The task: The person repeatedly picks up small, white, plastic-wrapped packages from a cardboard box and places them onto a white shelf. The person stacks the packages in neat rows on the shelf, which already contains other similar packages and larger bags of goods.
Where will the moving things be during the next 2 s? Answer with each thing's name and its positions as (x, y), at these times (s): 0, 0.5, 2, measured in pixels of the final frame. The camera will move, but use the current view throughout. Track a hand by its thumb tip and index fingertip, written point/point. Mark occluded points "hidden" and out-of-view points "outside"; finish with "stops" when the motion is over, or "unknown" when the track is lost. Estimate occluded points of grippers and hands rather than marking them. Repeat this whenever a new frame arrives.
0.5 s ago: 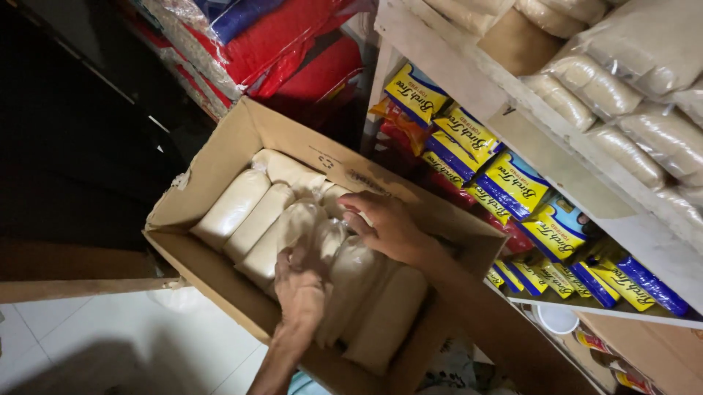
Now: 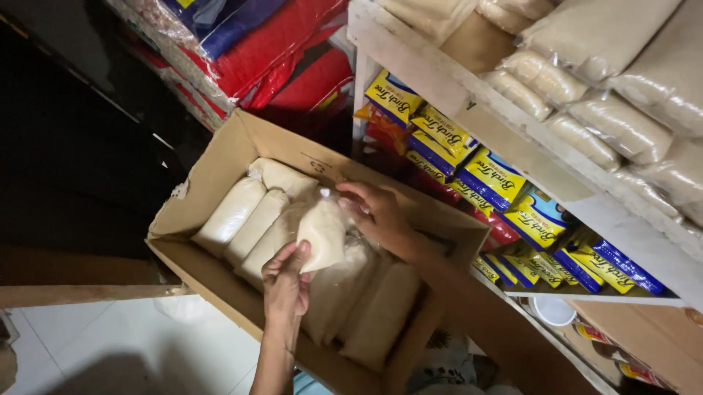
small white plastic-wrapped package: (322, 233) (338, 205) (340, 214)
left hand: (302, 246)/(302, 243) (350, 246)/(353, 230) (307, 196)/(332, 185)
right hand: (341, 203)/(341, 186) (338, 209)/(334, 187) (355, 199)/(343, 183)

